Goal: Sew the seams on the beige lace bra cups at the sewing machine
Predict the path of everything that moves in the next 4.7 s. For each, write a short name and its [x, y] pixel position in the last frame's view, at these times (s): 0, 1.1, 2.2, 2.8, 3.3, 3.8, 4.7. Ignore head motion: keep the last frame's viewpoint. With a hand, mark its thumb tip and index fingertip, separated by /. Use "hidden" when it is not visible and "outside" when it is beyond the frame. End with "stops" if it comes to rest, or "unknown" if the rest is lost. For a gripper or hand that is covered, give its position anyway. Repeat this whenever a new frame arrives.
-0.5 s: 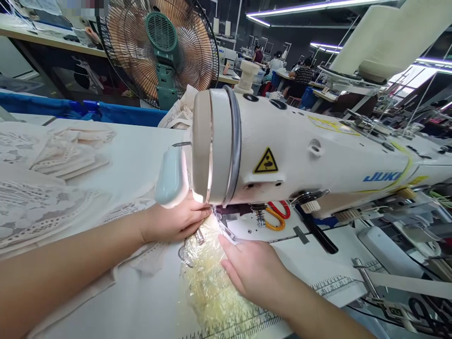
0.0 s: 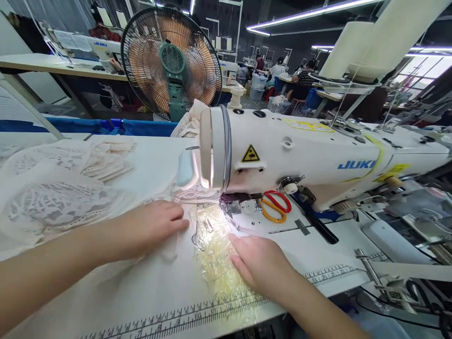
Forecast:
beige lace bra cup: hidden [192, 250] [195, 237] [203, 234] [210, 233] [211, 225] [215, 233]
right hand: [235, 256]/[227, 237] [213, 272]/[215, 283] [221, 257]/[219, 266] [233, 262]/[226, 254] [232, 255]/[225, 246] [226, 242]/[223, 222] [230, 246]/[227, 230]

